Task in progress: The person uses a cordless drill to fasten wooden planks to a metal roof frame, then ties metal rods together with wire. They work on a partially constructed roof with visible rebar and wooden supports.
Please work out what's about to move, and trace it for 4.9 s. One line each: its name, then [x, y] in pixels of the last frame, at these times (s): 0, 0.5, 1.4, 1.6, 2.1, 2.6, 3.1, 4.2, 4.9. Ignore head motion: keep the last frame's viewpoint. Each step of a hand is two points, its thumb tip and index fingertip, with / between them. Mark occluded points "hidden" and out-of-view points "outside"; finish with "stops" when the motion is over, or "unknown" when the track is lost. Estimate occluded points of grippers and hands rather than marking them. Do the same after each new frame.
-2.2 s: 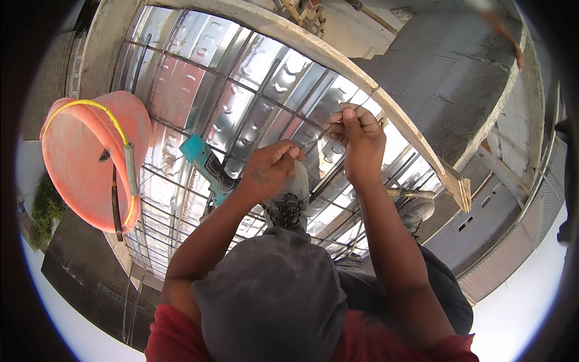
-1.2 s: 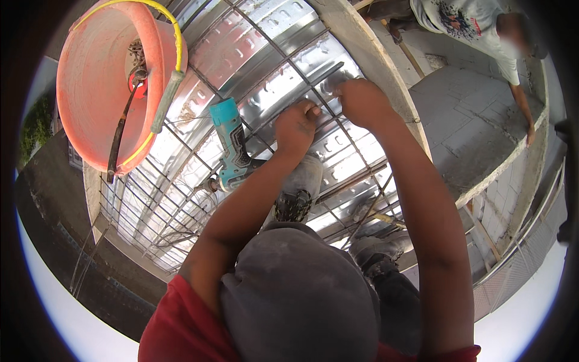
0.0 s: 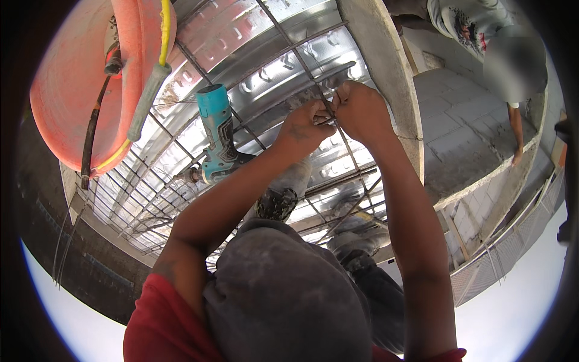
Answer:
thin metal tie wire: [331, 112] [335, 100] [355, 100] [360, 100] [359, 119] [358, 108] [368, 125] [363, 127] [373, 129]
left hand: [338, 128]/[333, 111] [329, 118]/[331, 91] [368, 113]/[372, 95] [357, 106]/[359, 102] [353, 88]/[353, 98] [373, 85]/[369, 94] [372, 93]/[367, 103] [341, 99]/[340, 112] [351, 107]/[349, 121]
right hand: [339, 100]/[342, 100] [334, 101]/[347, 114] [363, 101]/[372, 100] [357, 112]/[362, 111] [359, 136]/[363, 128] [340, 124]/[351, 128] [433, 130]/[423, 124] [418, 111]/[399, 118] [428, 115]/[409, 112]

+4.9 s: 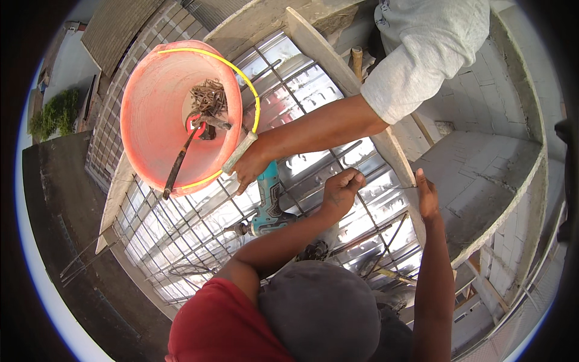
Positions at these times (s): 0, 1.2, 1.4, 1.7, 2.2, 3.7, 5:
thin metal tie wire: [380, 187] hidden hidden hidden hidden [364, 175] [358, 184]
left hand: [362, 173]/[362, 184] [388, 176]/[387, 173] [387, 176]/[386, 173] [387, 177]/[385, 174] [388, 178]/[386, 176] [363, 150]/[364, 162] [343, 162]/[346, 172]
right hand: [422, 168]/[411, 173] [394, 145]/[387, 152] [341, 145]/[333, 158] [314, 159]/[308, 177] [343, 153]/[339, 173] [410, 168]/[409, 169] [358, 183]/[358, 185]

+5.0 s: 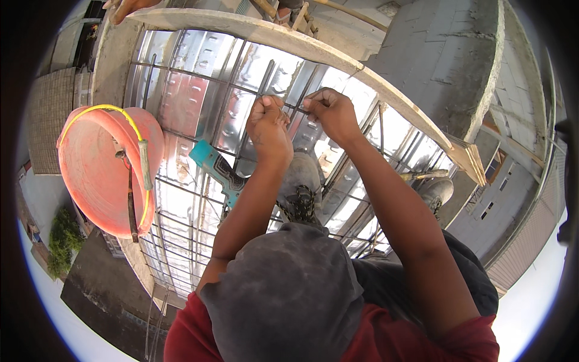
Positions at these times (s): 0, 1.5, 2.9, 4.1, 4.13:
thin metal tie wire: [303, 105] [285, 118] [281, 104] [294, 98] [294, 98]
left hand: [267, 94]/[277, 101] [256, 108]/[269, 115] [283, 105]/[287, 96] stops
right hand: [305, 103]/[307, 105] [288, 113]/[297, 105] [292, 104]/[293, 103] [293, 89]/[297, 81] [293, 88]/[299, 80]

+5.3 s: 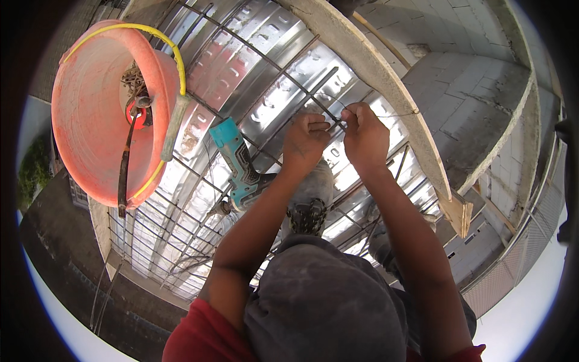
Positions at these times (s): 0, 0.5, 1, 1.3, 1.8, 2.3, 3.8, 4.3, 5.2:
thin metal tie wire: [338, 122] [330, 133] [340, 129] [337, 132] [342, 125] [336, 113] [335, 119] [337, 130] [365, 103]
left hand: [326, 133]/[320, 116] [324, 137]/[327, 126] [322, 118]/[318, 120] [324, 114]/[318, 116] [329, 147]/[318, 122] [334, 136]/[316, 107] [319, 136]/[316, 120] [328, 132]/[331, 119] [355, 105]/[355, 99]
right hand: [347, 112]/[349, 114] [329, 150]/[324, 138] [352, 142]/[347, 137] [339, 144]/[337, 137] [350, 136]/[348, 128] [347, 108]/[341, 102] [343, 110]/[341, 107] [339, 143]/[342, 134] [371, 103]/[366, 106]

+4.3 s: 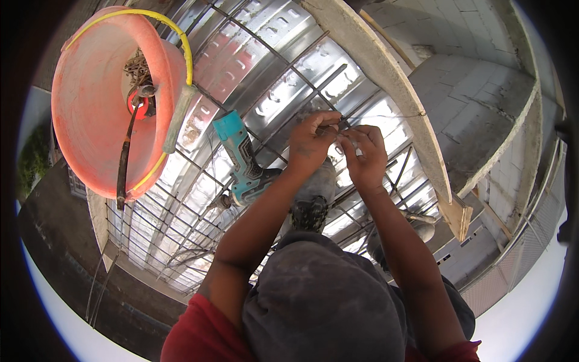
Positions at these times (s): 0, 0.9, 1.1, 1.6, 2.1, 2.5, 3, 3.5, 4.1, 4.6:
thin metal tie wire: [342, 128] [371, 102] [373, 101] [375, 112] [356, 118] [351, 118] [348, 121] [343, 121] [351, 123] [343, 126]
left hand: [333, 129]/[336, 116] [361, 103]/[361, 98] [368, 100]/[370, 90] [377, 103]/[376, 102] [312, 78]/[324, 104] [308, 87]/[318, 112] [311, 94]/[320, 122] [327, 103]/[330, 129] [328, 123]/[343, 126] [326, 144]/[321, 134]
right hand: [343, 140]/[347, 131] [377, 102]/[372, 105] [375, 105]/[371, 107] [377, 112]/[375, 102] [374, 112]/[370, 113] [365, 115]/[363, 118] [359, 118]/[357, 123] [347, 121]/[339, 133] [347, 125]/[341, 128] [345, 130]/[351, 135]

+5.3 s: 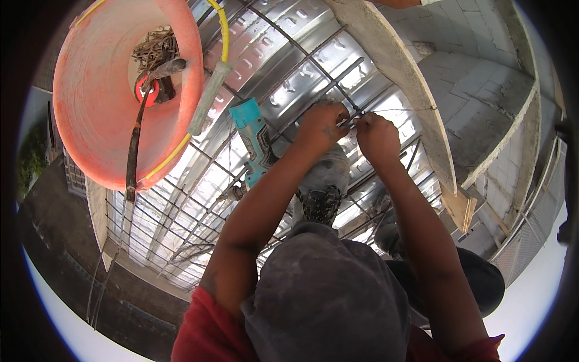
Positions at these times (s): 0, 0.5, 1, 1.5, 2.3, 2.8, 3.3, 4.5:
thin metal tie wire: [355, 116] [352, 117] [352, 117] [351, 114] [356, 113] [359, 112] [355, 111] [376, 113]
left hand: [350, 129]/[344, 118] [341, 122]/[329, 128] [340, 122]/[331, 128] [338, 115]/[326, 105] [342, 103]/[345, 108] [338, 96]/[345, 107] [339, 94]/[344, 111] [373, 89]/[364, 93]

